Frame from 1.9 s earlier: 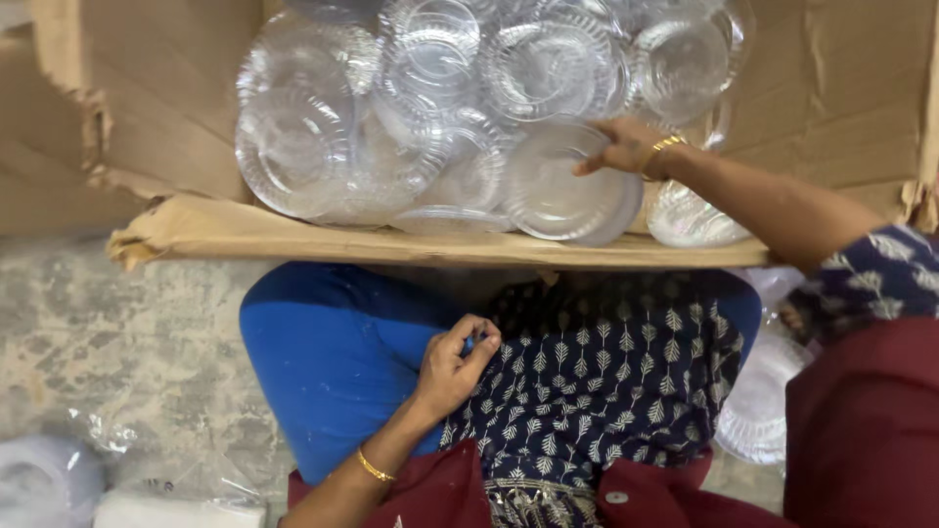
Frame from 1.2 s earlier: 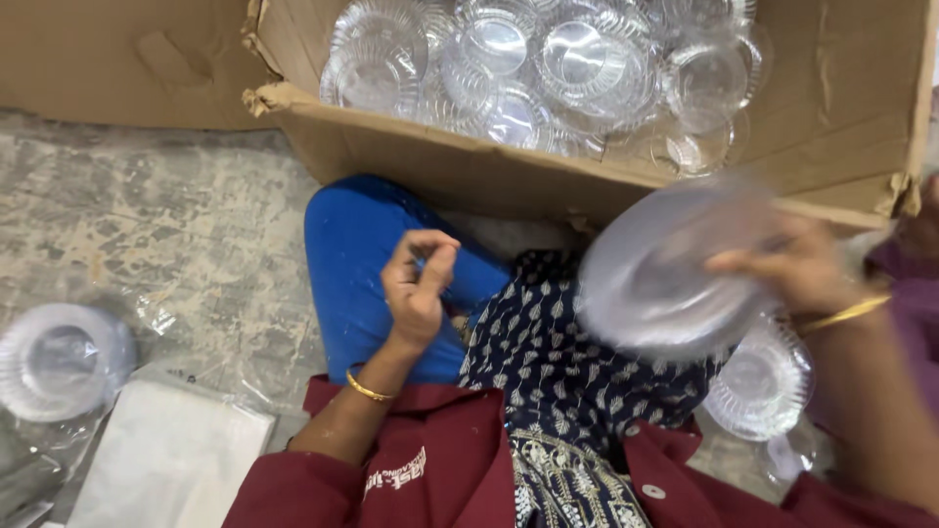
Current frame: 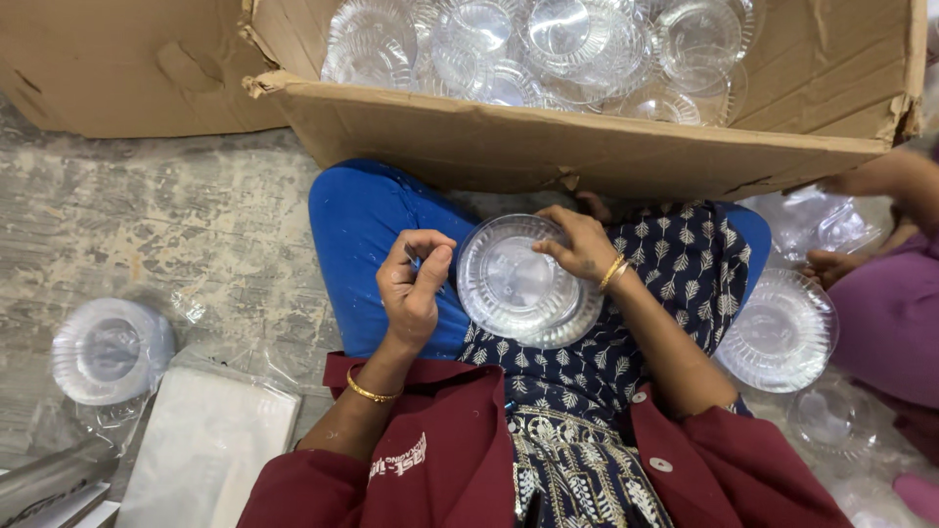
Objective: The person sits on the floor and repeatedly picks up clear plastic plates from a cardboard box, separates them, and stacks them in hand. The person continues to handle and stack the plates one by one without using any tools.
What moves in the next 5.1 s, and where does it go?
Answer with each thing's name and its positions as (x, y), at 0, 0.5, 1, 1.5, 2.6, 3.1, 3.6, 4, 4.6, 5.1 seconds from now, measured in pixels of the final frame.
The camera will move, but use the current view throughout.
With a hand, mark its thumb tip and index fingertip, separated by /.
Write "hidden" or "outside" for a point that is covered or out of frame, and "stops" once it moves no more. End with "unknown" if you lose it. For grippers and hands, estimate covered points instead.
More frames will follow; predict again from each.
stack of clear plastic plates: (528, 282) (567, 194) (602, 155) (618, 154) (542, 240) stops
clear plastic plate: hidden hidden hidden hidden (638, 101) (675, 117) (682, 102) (676, 108) (757, 62) outside
small blue-handled blade: (415, 263) (486, 192) (543, 134) (556, 139) (577, 140) (602, 132) (609, 127) (602, 124) (663, 140) (727, 82)
left hand: (443, 250)/(445, 247) (524, 152)/(522, 148) (568, 129)/(565, 126) (581, 133)/(578, 130) (605, 124)/(586, 84) (628, 117)/(616, 72) (634, 113)/(620, 66) (629, 109)/(617, 64) (684, 141)/(683, 97) (743, 84)/(745, 59)
right hand: (531, 246)/(536, 216) (587, 164)/(596, 132) (605, 151)/(622, 134) (625, 142)/(636, 121) (680, 108)/(697, 95) (704, 104)/(697, 91) (721, 86)/(718, 67) (710, 91)/(710, 77) (813, 65)/(824, 55) outside

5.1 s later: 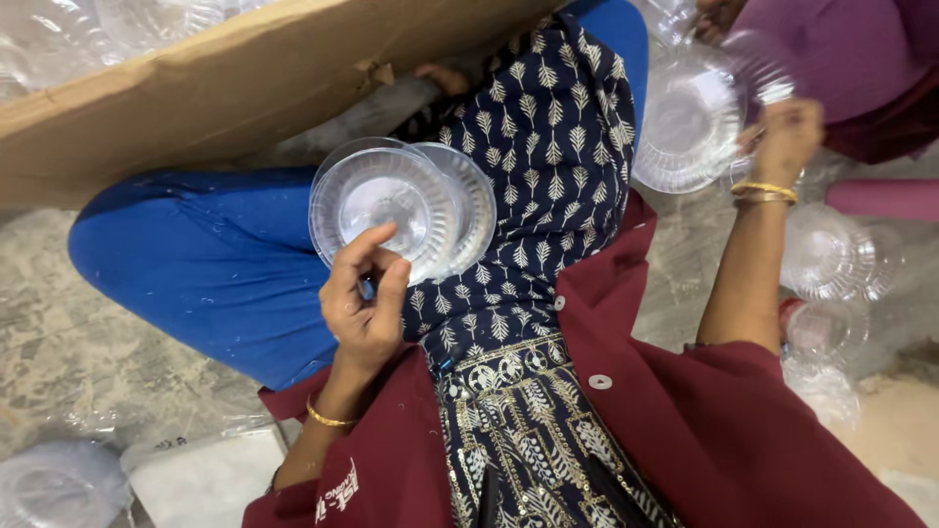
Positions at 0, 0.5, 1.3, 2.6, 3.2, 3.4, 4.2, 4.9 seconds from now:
stack of clear plastic plates: (399, 210) (399, 210) (358, 217) (277, 243) stops
clear plastic plate: (748, 100) (674, 109) stops
clear plastic plate: hidden hidden hidden (264, 257) (238, 288) (212, 264) (205, 294) (225, 278)
small blue-handled blade: (368, 287) (396, 238) (263, 310) (167, 302) (147, 332) (122, 341) (105, 347) (137, 338)
left hand: (404, 260)/(385, 226) (434, 212)/(414, 176) (298, 278)/(274, 251) (202, 279)/(149, 249) (177, 300)/(109, 263) (146, 301)/(73, 265) (145, 308)/(70, 275) (167, 295)/(105, 268)
right hand: (775, 70)/(783, 75) (583, 46)/(592, 20) (361, 182)/(362, 152) (305, 191)/(303, 175) (280, 247)/(257, 221) (261, 244)/(251, 215) (242, 259)/(225, 240) (272, 228)/(260, 197)

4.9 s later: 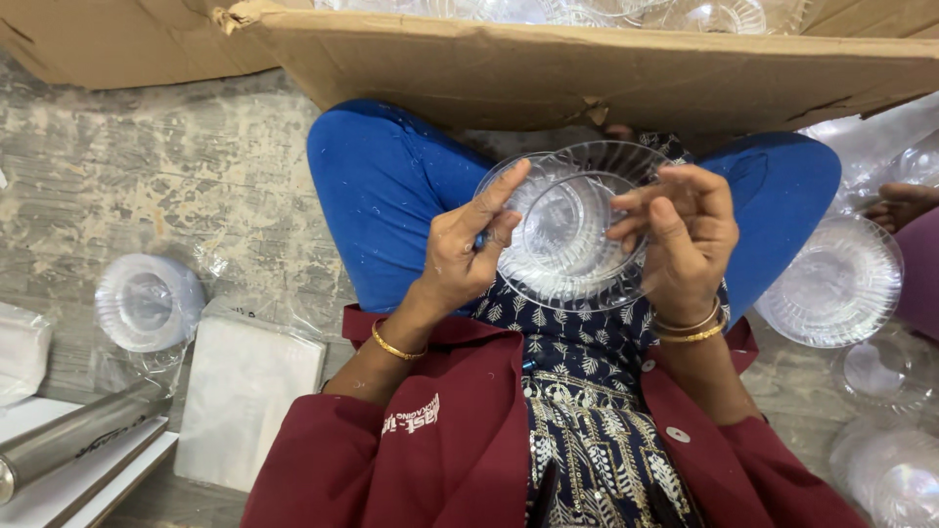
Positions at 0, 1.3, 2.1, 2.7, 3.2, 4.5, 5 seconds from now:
clear plastic plate: (584, 226) (636, 174) (606, 191) (619, 163) (613, 166) (610, 146) (588, 162)
small blue-handled blade: (480, 241) (516, 263) (510, 199) (520, 210) (516, 183) (514, 203) (494, 161)
left hand: (516, 217)/(518, 166) (554, 242)/(533, 189) (559, 290)/(518, 190) (560, 251)/(524, 209) (564, 260)/(517, 191) (556, 240)/(517, 196) (535, 246)/(501, 156)
right hand: (655, 202)/(659, 170) (708, 181)/(701, 163) (667, 185)/(664, 175) (674, 176)/(679, 168) (672, 172)/(674, 166) (666, 164)/(673, 152) (645, 167)/(648, 159)

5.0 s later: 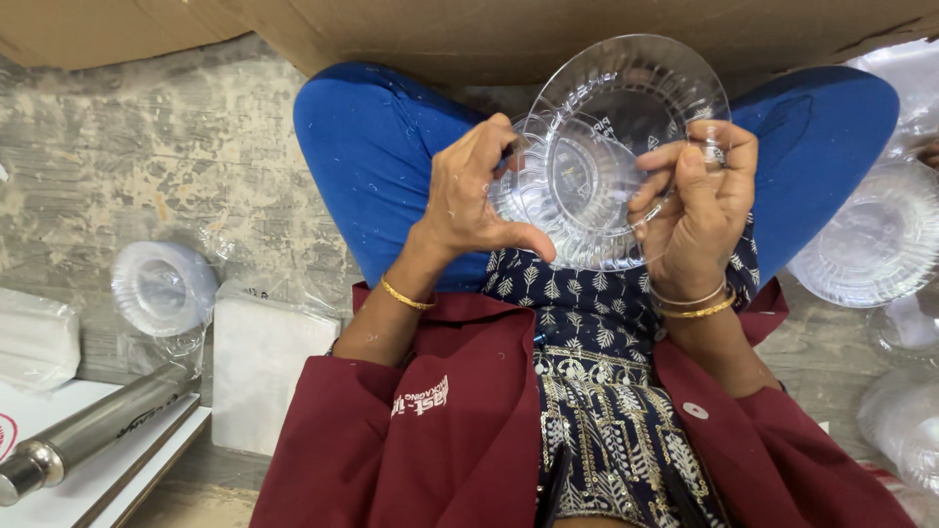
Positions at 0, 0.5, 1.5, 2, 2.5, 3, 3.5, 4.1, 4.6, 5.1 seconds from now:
stack of clear plastic plates: (565, 186) (565, 186) (565, 186) (565, 186) (565, 186) (531, 144) (534, 151) stops
clear plastic plate: (624, 153) (629, 147) (813, 149) (829, 210) (812, 191) (785, 162) stops
clear plastic plate: hidden hidden hidden hidden hidden hidden (560, 71) (517, 146) (518, 139) (536, 122)
small blue-handled blade: (506, 158) (510, 192) (493, 177) (458, 146) (430, 123) (404, 101) (418, 83) (442, 118) (433, 122) (436, 128)
left hand: (561, 259)/(515, 151) (555, 238)/(515, 191) (537, 170)/(521, 121) (499, 144)/(485, 105) (465, 122)/(452, 85) (440, 98)/(429, 61) (460, 82)/(432, 27) (468, 103)/(474, 56) (465, 105)/(464, 56) (470, 107)/(465, 59)
right hand: (695, 150)/(698, 138) (701, 151)/(707, 138) (890, 136)/(913, 129) (855, 216)/(880, 206) (698, 86)/(726, 53) (490, 103)/(519, 33) (607, 55)/(635, 42) (567, 115)/(567, 80) (565, 105)/(576, 53) (588, 92)/(610, 34)

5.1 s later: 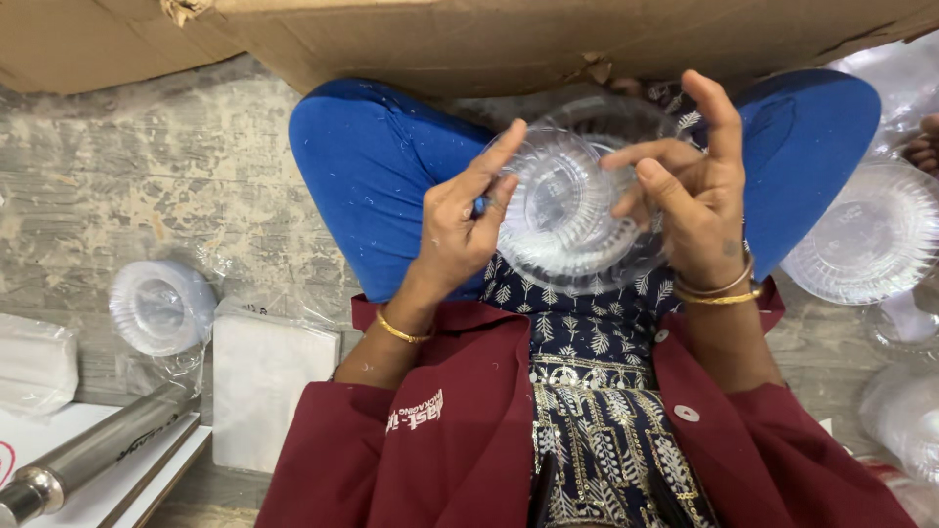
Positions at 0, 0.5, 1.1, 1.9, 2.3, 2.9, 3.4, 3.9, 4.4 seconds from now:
clear plastic plate: (594, 195) (617, 233) (622, 235) (635, 231) (649, 209) (677, 178) (663, 208) (687, 177) (674, 187)
small blue-handled blade: (480, 205) (507, 183) (529, 190) (544, 188) (530, 188) (546, 214) (557, 162) (565, 205) (568, 166)
left hand: (517, 179)/(515, 131) (536, 291)/(531, 160) (541, 308)/(527, 198) (556, 294)/(543, 194) (562, 273)/(540, 188) (590, 282)/(556, 223) (572, 276)/(561, 165) (591, 251)/(556, 205) (590, 259)/(552, 182)
right hand: (654, 160)/(679, 95) (657, 180)/(648, 127) (656, 178)/(641, 129) (665, 175)/(653, 132) (691, 157)/(688, 114) (709, 137)/(716, 96) (707, 157)/(713, 115) (724, 136)/(737, 96) (722, 137)/(732, 101)

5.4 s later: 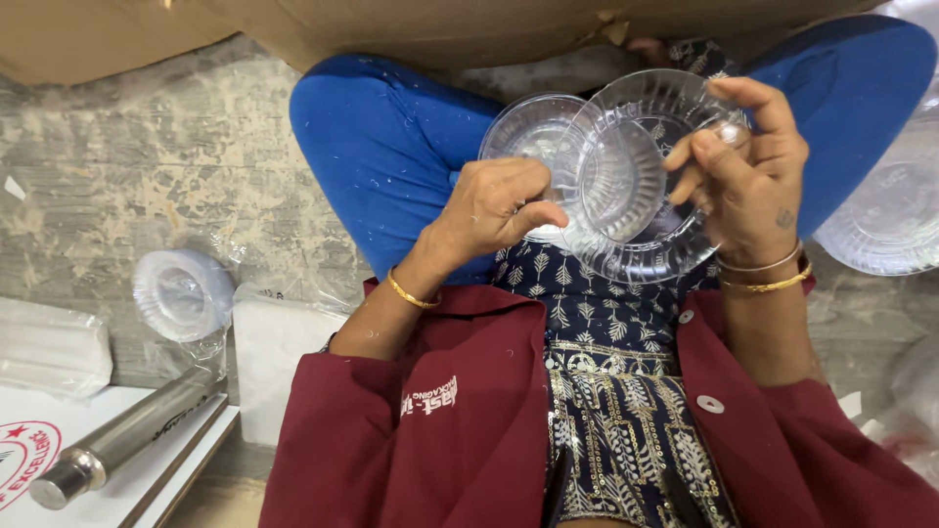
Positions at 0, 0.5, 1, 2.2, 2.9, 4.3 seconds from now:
clear plastic plate: (659, 176) (661, 169) (672, 153) (695, 194) (711, 192) (754, 192)
small blue-handled blade: (538, 195) (538, 169) (543, 146) (579, 136) (591, 128) (616, 172)
left hand: (567, 230)/(524, 198) (573, 249)/(523, 191) (588, 251)/(546, 154) (590, 258)/(567, 148) (599, 252)/(576, 143) (632, 240)/(586, 174)
right hand: (700, 136)/(712, 94) (711, 122)/(729, 83) (729, 107)/(751, 63) (755, 140)/(774, 91) (770, 133)/(785, 86) (809, 133)/(816, 75)

